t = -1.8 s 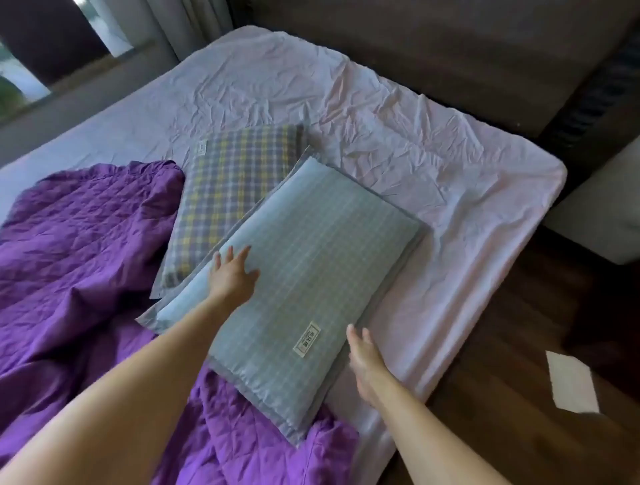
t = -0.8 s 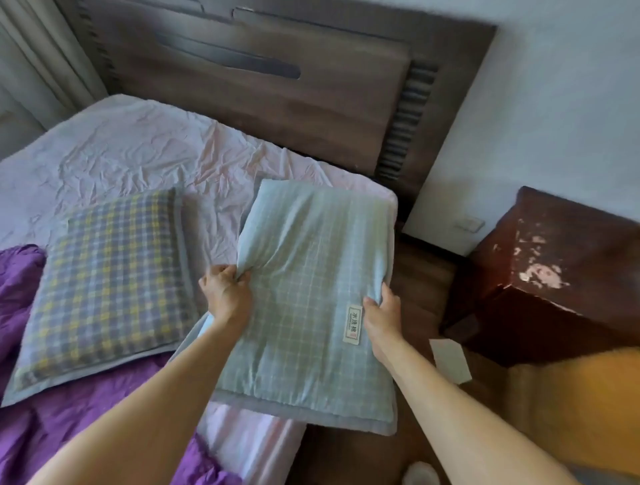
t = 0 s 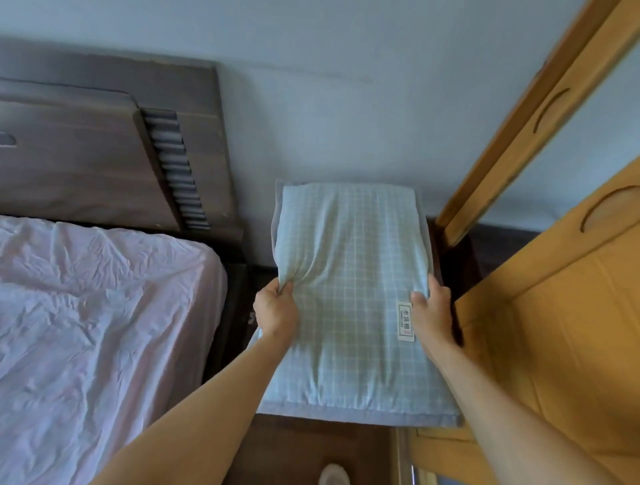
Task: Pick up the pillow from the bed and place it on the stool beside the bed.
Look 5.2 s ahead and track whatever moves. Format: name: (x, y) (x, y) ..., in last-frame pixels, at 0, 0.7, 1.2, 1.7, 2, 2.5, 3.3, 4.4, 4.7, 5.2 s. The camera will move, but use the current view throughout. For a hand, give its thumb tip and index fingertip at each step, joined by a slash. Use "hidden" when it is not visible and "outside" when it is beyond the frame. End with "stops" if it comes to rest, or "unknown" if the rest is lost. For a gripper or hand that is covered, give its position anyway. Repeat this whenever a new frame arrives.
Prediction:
light blue checked pillow: (352, 298) (386, 286) (322, 385) stops
grey and yellow plaid pillow: outside outside outside outside outside outside outside (371, 282) (389, 283) (394, 275)
left hand: (285, 284)/(298, 288) (340, 290)/(335, 269) (109, 341)/(103, 316) outside outside outside outside (301, 291)/(300, 269) (343, 308)/(338, 281) (288, 323)/(281, 295)
right hand: (419, 287)/(425, 270) (416, 297)/(423, 280) (178, 315)/(187, 289) outside outside outside outside (463, 319)/(458, 298) (462, 312)/(466, 299) (374, 305)/(384, 284)

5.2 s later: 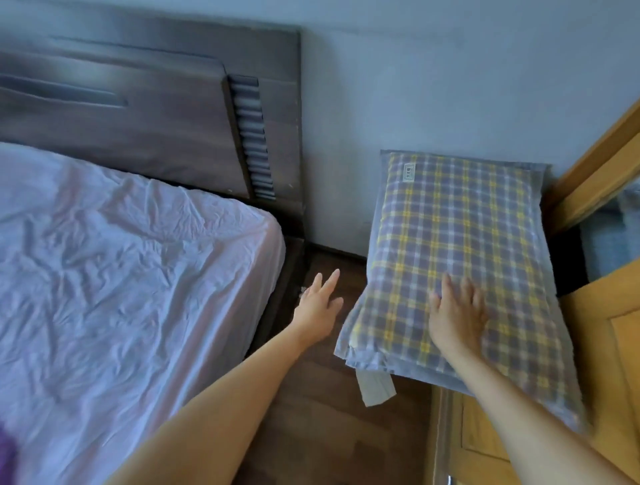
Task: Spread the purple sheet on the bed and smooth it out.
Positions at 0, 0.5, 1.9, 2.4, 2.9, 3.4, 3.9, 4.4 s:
purple quilted sheet: (6, 455) (6, 455) outside outside outside outside outside outside
left hand: (339, 296)/(335, 267) (50, 416)/(42, 387) outside outside outside outside outside outside/(6, 387)
right hand: (435, 292)/(449, 273) (149, 364)/(159, 337) outside (35, 440)/(31, 443) outside outside/(11, 478) (87, 360)/(84, 360) (115, 360)/(106, 364)

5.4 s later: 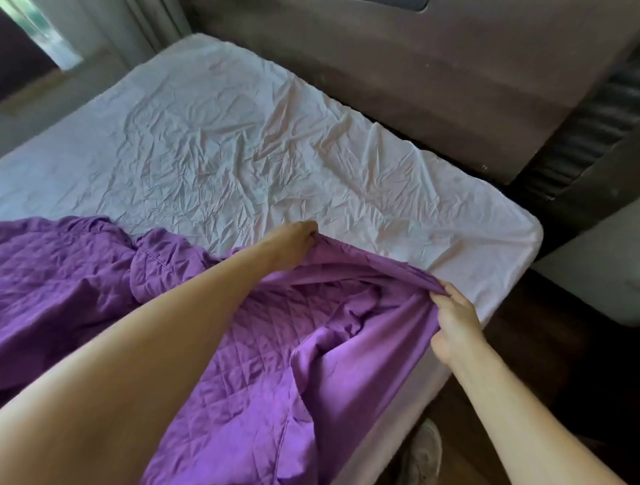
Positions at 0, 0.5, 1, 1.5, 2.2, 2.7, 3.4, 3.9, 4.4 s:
purple quilted sheet: (230, 360) (292, 336) (292, 345) (283, 331) (315, 318) (357, 283) (434, 254) (441, 247) (440, 257)
left hand: (309, 234)/(309, 240) (349, 217)/(350, 219) (332, 223)/(338, 225) (342, 252)/(340, 237) (340, 234)/(360, 225) (378, 167)/(394, 173) (460, 169)/(473, 170) (459, 174)/(474, 172) (452, 170)/(464, 171)
right hand: (428, 291)/(422, 274) (473, 282)/(464, 270) (420, 267)/(419, 262) (442, 294)/(438, 286) (474, 300)/(470, 278) (507, 268)/(489, 251) (551, 259)/(541, 242) unknown

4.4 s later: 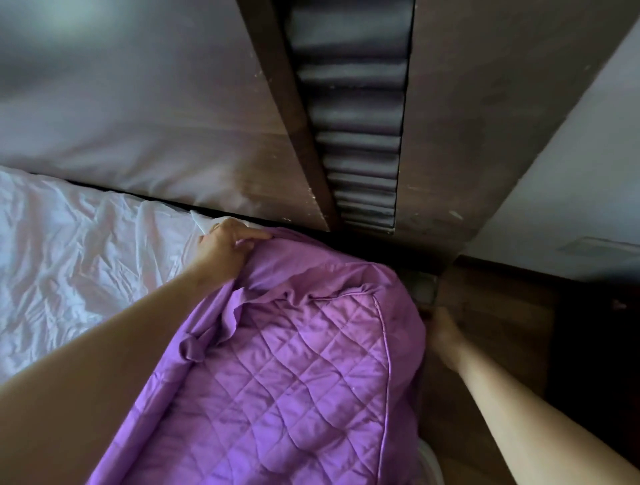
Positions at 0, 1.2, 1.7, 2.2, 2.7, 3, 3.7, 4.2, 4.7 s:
purple quilted sheet: (280, 390) (233, 401) (234, 381) (234, 403) outside stops
left hand: (248, 242)/(268, 232) (147, 264)/(145, 270) (157, 247)/(164, 220) (247, 281)/(253, 245) (286, 381)/(287, 335) outside outside unknown
right hand: (416, 317)/(403, 307) (387, 281)/(392, 272) (391, 276)/(402, 265) (377, 292)/(384, 268) (368, 372)/(383, 325) outside outside unknown

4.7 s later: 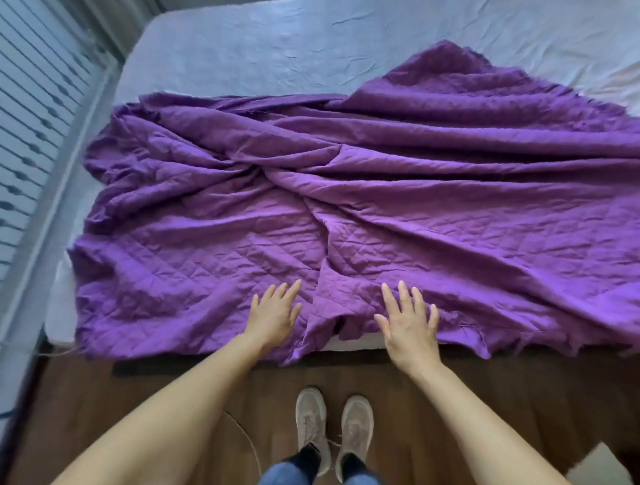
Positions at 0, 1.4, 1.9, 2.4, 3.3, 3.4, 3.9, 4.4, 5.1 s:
purple quilted sheet: (350, 210) (350, 210) (350, 210) (350, 210) (173, 247) (184, 247) (164, 251) (381, 214) (381, 214)
left hand: (300, 302)/(297, 277) (85, 304)/(99, 281) (92, 274)/(118, 258) (73, 252)/(97, 254) (57, 330)/(80, 316) (49, 342)/(73, 324) (56, 323)/(58, 325) (56, 308)/(74, 286) outside
right hand: (379, 311)/(385, 281) (136, 370)/(157, 345) (63, 360)/(103, 342) (68, 331)/(72, 332) (92, 338)/(118, 326) (95, 365)/(115, 345) (88, 349)/(91, 346) (61, 339)/(86, 318) outside

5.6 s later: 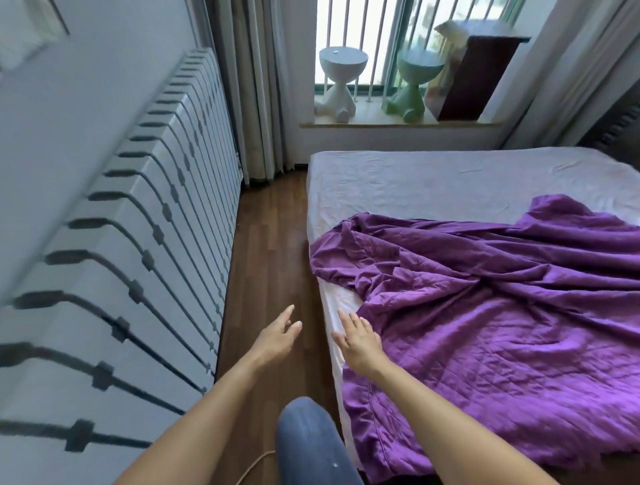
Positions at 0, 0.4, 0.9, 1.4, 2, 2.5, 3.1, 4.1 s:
left hand: (301, 319)/(293, 301) (292, 225)/(288, 219) (278, 152)/(277, 156) (274, 102)/(276, 107) (307, 76)/(309, 81) (331, 64)/(335, 71) (343, 56)/(347, 62) (395, 58)/(398, 66)
right hand: (333, 329)/(339, 306) (311, 232)/(316, 223) (297, 153)/(302, 158) (283, 98)/(285, 106) (315, 77)/(322, 84) (338, 67)/(345, 76) (347, 58)/(354, 67) (394, 58)/(400, 67)

